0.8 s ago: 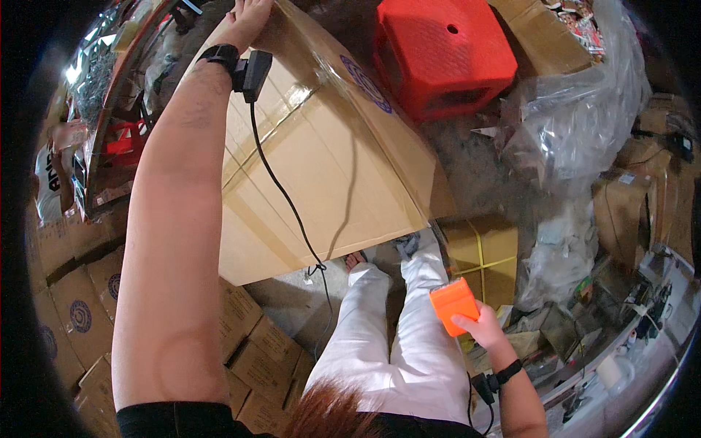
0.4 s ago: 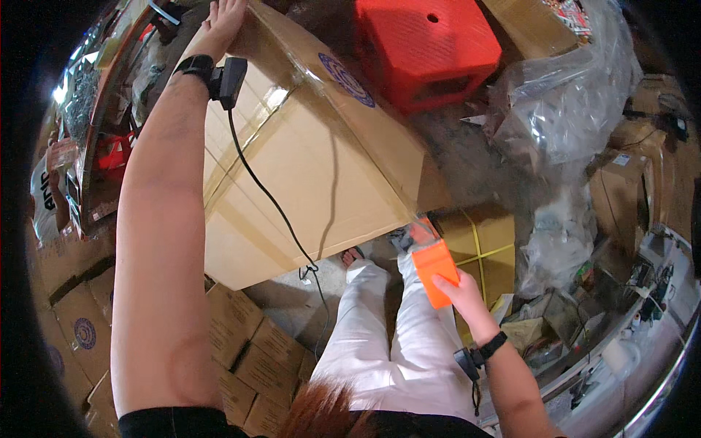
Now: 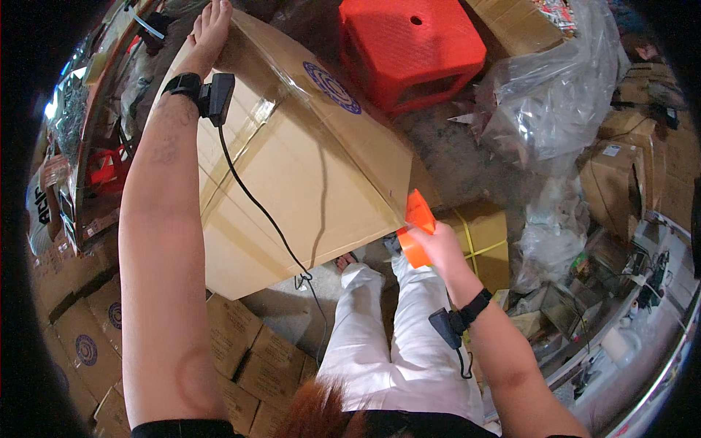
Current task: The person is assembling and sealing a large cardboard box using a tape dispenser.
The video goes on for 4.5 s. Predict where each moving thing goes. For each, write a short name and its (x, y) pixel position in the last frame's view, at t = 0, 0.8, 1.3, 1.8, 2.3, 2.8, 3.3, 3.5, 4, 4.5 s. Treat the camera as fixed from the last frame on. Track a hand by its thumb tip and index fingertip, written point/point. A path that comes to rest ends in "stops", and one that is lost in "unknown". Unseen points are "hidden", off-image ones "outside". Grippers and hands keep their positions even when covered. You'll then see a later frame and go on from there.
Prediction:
large cardboard box: (290, 159) (290, 159) (290, 159) (290, 159) (290, 159) (290, 159) (290, 159) (290, 159) (273, 137) (276, 154)
orange tape dispenser: (417, 228) (425, 217) (434, 225) (502, 226) (498, 248) (500, 251) (496, 244) (506, 257) (527, 291) (522, 271)
left hand: (209, 35)/(217, 10) (228, 27)/(223, 8) (248, 34)/(229, 14) (345, 148)/(313, 113) (405, 223)/(362, 187) (391, 212)/(353, 186) (377, 215)/(370, 178) (275, 88)/(230, 66) (229, 33)/(229, 38) (249, 45)/(225, 59)
right hand: (406, 227)/(415, 233) (402, 221)/(422, 228) (432, 229)/(446, 229) (497, 228)/(502, 225) (495, 248)/(494, 246) (498, 250)/(499, 250) (494, 247)/(494, 246) (506, 258)/(503, 255) (525, 286)/(521, 289) (522, 269)/(518, 268)

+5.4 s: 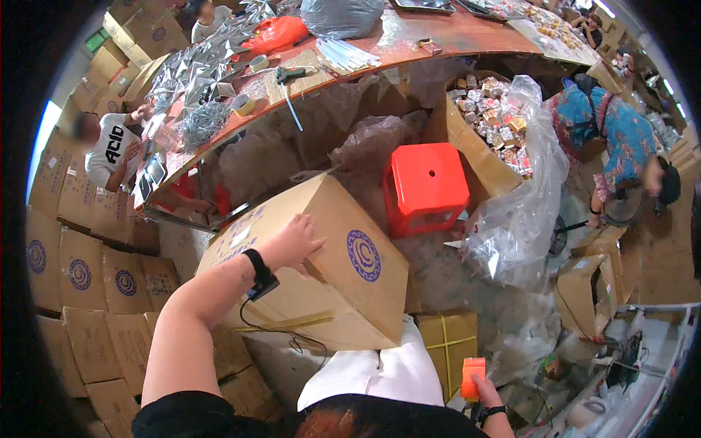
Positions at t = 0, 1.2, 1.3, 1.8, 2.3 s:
large cardboard box: (312, 268) (271, 235) (272, 217) (284, 145) (284, 145)
orange tape dispenser: (473, 377) (466, 112) (465, 96) (428, 36) (426, 26)
left hand: (306, 277)/(323, 239) (265, 277)/(243, 244) (262, 262)/(240, 237) (259, 264)/(226, 237) (282, 283)/(248, 263)
right hand: (474, 375)/(469, 375) (466, 124)/(467, 121) (467, 98)/(466, 99) (430, 40)/(432, 39) (426, 35)/(436, 28)

